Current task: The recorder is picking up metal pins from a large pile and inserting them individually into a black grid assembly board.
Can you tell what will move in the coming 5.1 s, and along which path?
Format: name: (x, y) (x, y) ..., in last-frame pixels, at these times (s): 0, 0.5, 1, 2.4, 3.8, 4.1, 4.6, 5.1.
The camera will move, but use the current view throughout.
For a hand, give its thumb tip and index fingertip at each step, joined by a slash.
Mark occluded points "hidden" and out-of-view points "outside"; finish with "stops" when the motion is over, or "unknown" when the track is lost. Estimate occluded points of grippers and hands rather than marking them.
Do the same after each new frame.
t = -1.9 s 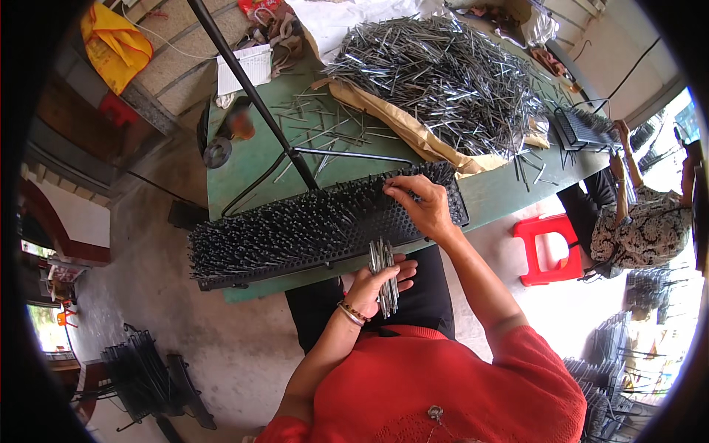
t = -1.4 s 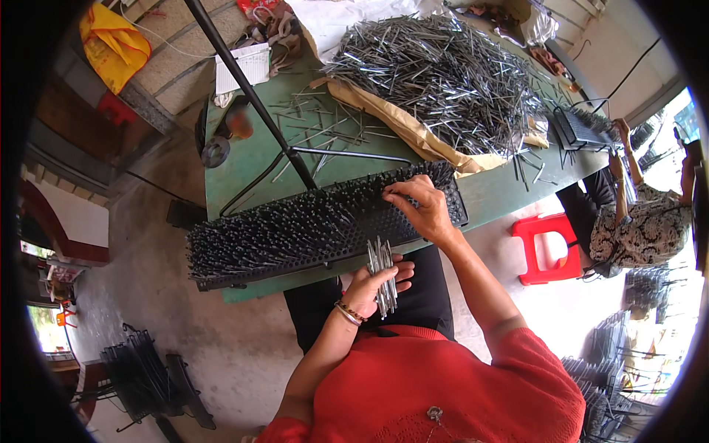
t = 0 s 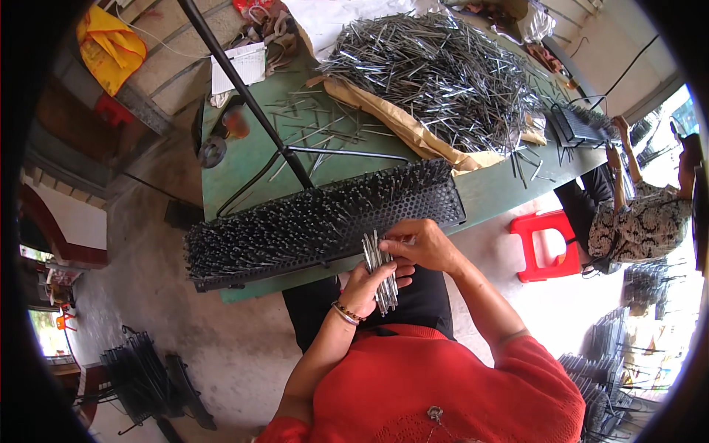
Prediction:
bundle of metal pins: (381, 274) (382, 275) (392, 305) (379, 289) (381, 289) (381, 290) hidden hidden
left hand: (392, 265)/(401, 253) (396, 265)/(402, 258) (405, 309)/(410, 303) (389, 277)/(397, 273) stops
right hand: (387, 241)/(391, 233) (402, 202)/(404, 192) (391, 192)/(394, 182) (369, 202)/(369, 192) (366, 207)/(365, 198) (365, 210)/(363, 200) (371, 204)/(370, 195) (368, 212)/(365, 201)

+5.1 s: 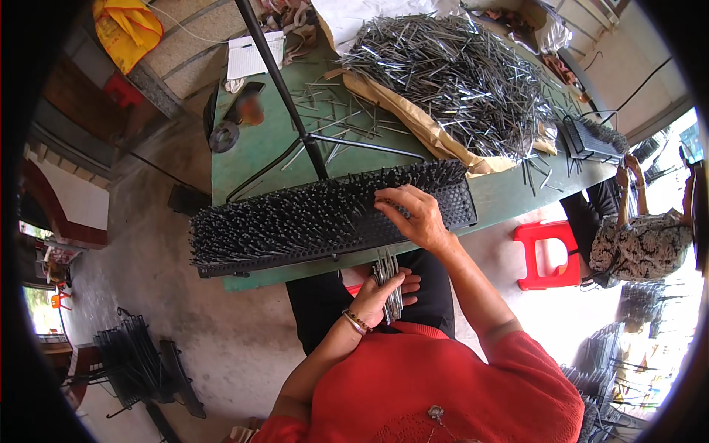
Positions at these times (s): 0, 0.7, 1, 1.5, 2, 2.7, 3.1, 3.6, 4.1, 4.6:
bundle of metal pins: hidden hidden (389, 286) (387, 283) (386, 284) (384, 278) (379, 275) (382, 281) stops
few thin metal pins: hidden hidden hidden hidden hidden hidden (394, 238) (386, 210) hidden hidden
right hand: (383, 207)/(381, 196) (383, 198)/(380, 187) (385, 195)/(382, 186) (381, 201)/(376, 188) (369, 209)/(362, 194) (390, 260)/(394, 257) (391, 239)/(392, 238) (384, 201)/(388, 192) (381, 209)/(381, 193) (382, 217)/(380, 205)

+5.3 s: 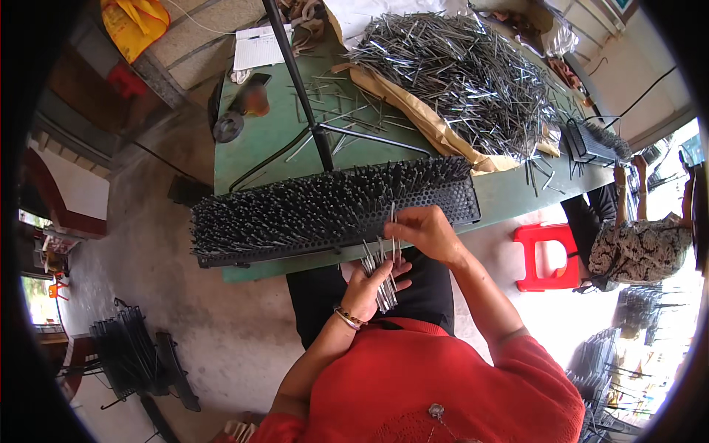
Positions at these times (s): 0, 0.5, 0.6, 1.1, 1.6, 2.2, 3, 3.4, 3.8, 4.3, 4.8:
few thin metal pins: (393, 229) (363, 207) hidden hidden hidden hidden hidden hidden hidden hidden hidden
right hand: (389, 229)/(391, 227) (366, 204)/(365, 189) (365, 205)/(364, 192) (363, 207)/(365, 194) (362, 208)/(364, 195) (366, 207)/(367, 199) (363, 210)/(361, 190) (363, 212)/(360, 186) (360, 215)/(358, 198) (379, 215)/(377, 203) (396, 210)/(395, 210)

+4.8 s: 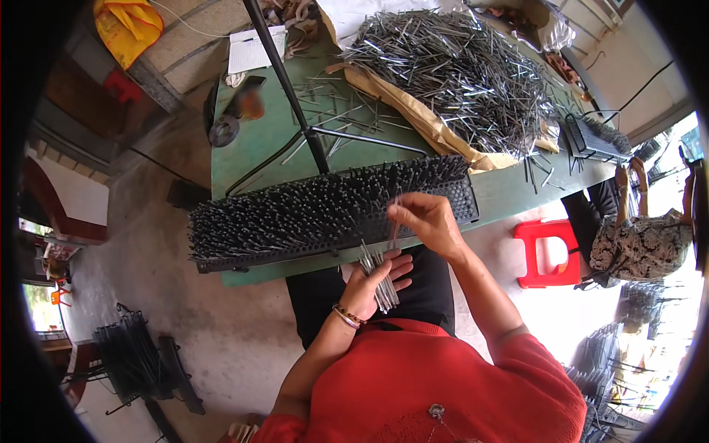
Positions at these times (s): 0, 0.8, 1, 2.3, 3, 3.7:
bundle of metal pins: (379, 278) (380, 294) (380, 285) (385, 282) stops
left hand: (390, 261)/(399, 251) (389, 287)/(402, 281) (389, 278)/(403, 269) (396, 272)/(410, 264) unknown
right hand: (392, 211)/(391, 211) (373, 217)/(368, 202) (381, 213)/(378, 199) (415, 181)/(415, 175) (410, 189)/(411, 180) (402, 195)/(405, 184)

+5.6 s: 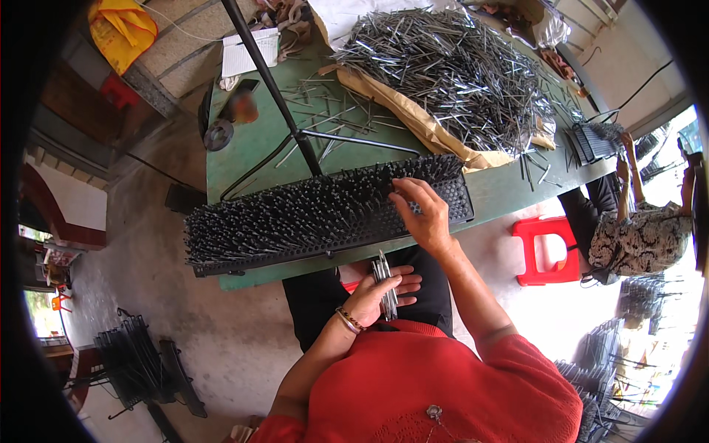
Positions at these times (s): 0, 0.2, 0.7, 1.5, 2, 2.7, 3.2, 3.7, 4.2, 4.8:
bundle of metal pins: (385, 286) (387, 286) (393, 285) (388, 284) (394, 282) (396, 287) (395, 284) (402, 284) (399, 268) (394, 266)
few thin metal pins: hidden hidden hidden (405, 269) (415, 184) hidden hidden hidden hidden hidden
few thin metal pins: hidden hidden hidden hidden hidden hidden hidden (415, 254) (433, 181) hidden
left hand: (398, 277)/(411, 269) (401, 278)/(414, 270) (401, 278)/(413, 267) (399, 268)/(412, 264) (401, 277)/(414, 266) (405, 289)/(417, 275) (404, 279)/(418, 268) (412, 273)/(426, 266) (407, 258)/(418, 251) (402, 259)/(411, 257)
right hand: (396, 197)/(395, 185) (400, 196)/(397, 184) (406, 204)/(396, 187) (400, 249)/(401, 252) (419, 178)/(419, 169) (404, 189)/(405, 166) (410, 199)/(409, 185) (415, 238)/(414, 244) (438, 174)/(438, 166) (431, 182)/(434, 170)

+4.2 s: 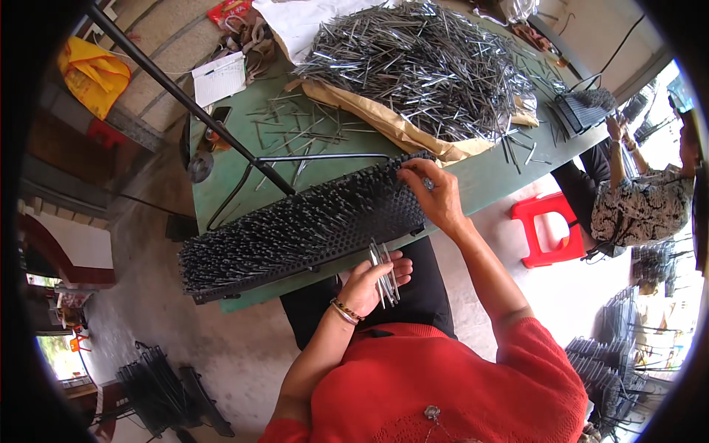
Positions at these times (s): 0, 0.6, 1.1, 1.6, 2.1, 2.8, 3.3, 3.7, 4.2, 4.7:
few thin metal pins: hidden hidden hidden hidden (392, 263) (410, 179) (407, 185) (408, 184) hidden hidden
right hand: (407, 174)/(407, 167) (402, 184)/(402, 172) (400, 189)/(397, 177) (395, 193)/(386, 179) (388, 245)/(391, 249) (413, 176)/(415, 166) (413, 181)/(413, 171) (413, 181)/(413, 170) (410, 188)/(407, 173) (400, 212)/(400, 201)

